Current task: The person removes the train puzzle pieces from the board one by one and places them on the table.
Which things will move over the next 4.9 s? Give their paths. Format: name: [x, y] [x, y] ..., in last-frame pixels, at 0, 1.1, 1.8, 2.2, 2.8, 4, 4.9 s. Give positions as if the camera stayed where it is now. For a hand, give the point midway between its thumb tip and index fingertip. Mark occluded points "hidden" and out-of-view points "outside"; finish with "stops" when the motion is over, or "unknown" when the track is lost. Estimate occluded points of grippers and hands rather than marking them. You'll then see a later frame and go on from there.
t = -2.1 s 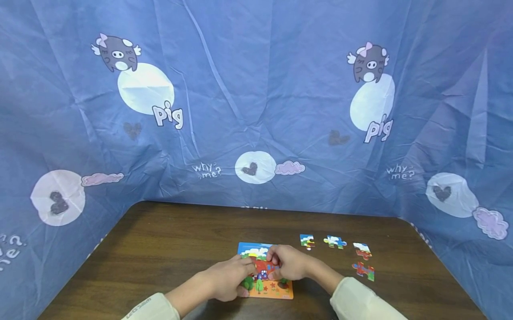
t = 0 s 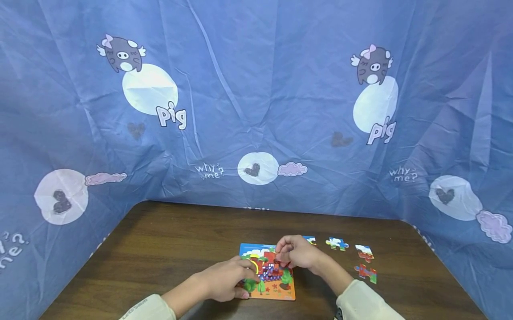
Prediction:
red train body puzzle piece: [272, 261] [317, 260] [341, 270] [343, 274] stops
left hand: [253, 284] [253, 284] [252, 283] [253, 284] [253, 284] [253, 280] [244, 257]
right hand: [273, 250] [316, 250] [339, 259] [341, 261] [341, 263] [312, 250] [273, 253]

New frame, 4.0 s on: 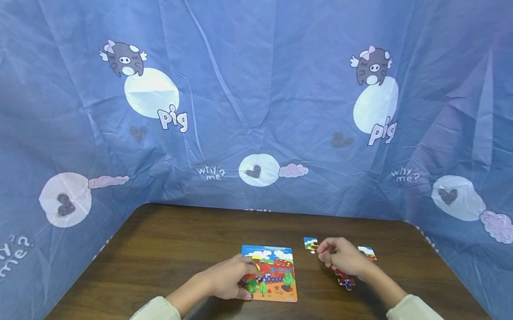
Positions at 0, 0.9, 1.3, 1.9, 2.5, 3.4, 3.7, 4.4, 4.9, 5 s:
train face puzzle piece: [256, 268] [256, 268] [256, 268] [256, 268] [256, 268] [249, 267] [249, 265] [256, 258] [276, 253] [280, 251]
left hand: [255, 282] [246, 259] [244, 264] [242, 269] stops
right hand: [314, 251] [275, 254] [264, 262] [254, 267] [254, 268] [255, 266] [256, 260] [263, 249] [280, 241] [284, 240]

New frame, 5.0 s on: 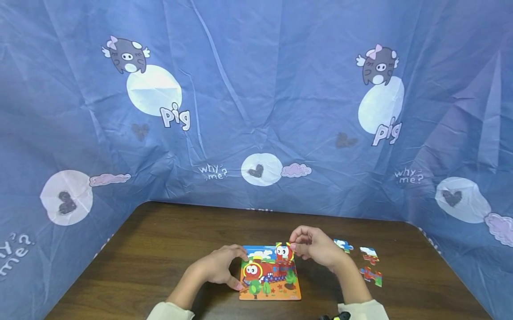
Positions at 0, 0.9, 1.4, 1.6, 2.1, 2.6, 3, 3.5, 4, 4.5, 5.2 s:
train face puzzle piece: [284, 252] [317, 254] [318, 265] [317, 269] stops
right hand: [286, 240] [317, 243] [318, 256] [319, 259] [320, 262] [302, 258] [288, 267] [286, 274] [282, 279] [282, 278] [278, 283]

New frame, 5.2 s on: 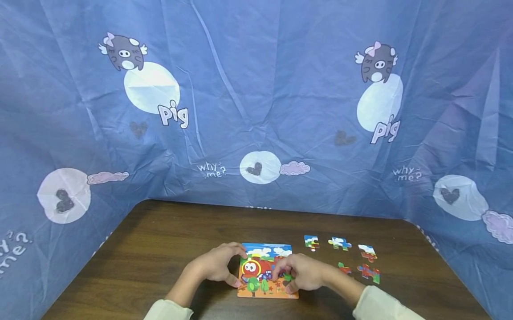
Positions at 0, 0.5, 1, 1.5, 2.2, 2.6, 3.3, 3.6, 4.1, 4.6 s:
orange corner puzzle piece with bush: [289, 284] [289, 279] [293, 277] [321, 277] [379, 294] [383, 300] stops
right hand: [277, 281] [277, 273] [287, 262] [317, 260] [374, 278] [377, 283] [367, 272] [350, 264] [311, 258] [283, 265]

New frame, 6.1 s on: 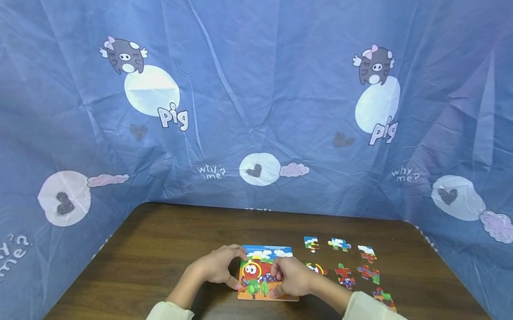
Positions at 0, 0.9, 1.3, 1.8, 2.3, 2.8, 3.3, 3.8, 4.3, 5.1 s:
orange edge puzzle piece with tree and wheels: [270, 288] [271, 285] [280, 279] [304, 271] [330, 278] [347, 293] [354, 301] stops
right hand: [268, 280] [275, 272] [286, 266] [308, 261] [332, 268] [350, 281] [358, 287] [359, 290] [349, 284] [304, 266]

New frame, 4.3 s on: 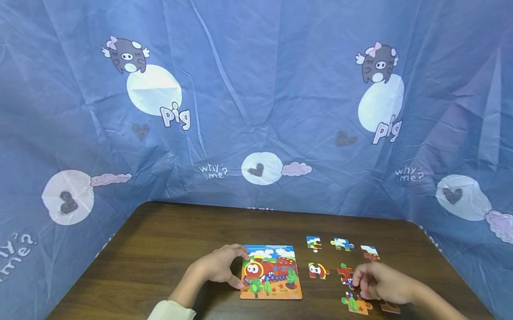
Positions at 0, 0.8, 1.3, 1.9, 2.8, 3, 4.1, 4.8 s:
orange corner puzzle piece with green tree: [251, 289] [251, 289] [251, 289] [251, 289] [251, 289] [250, 287] [259, 272] [294, 270]
right hand: [351, 284] [306, 266] [278, 266] [259, 273] [253, 277] [253, 276] [264, 257] [295, 253]

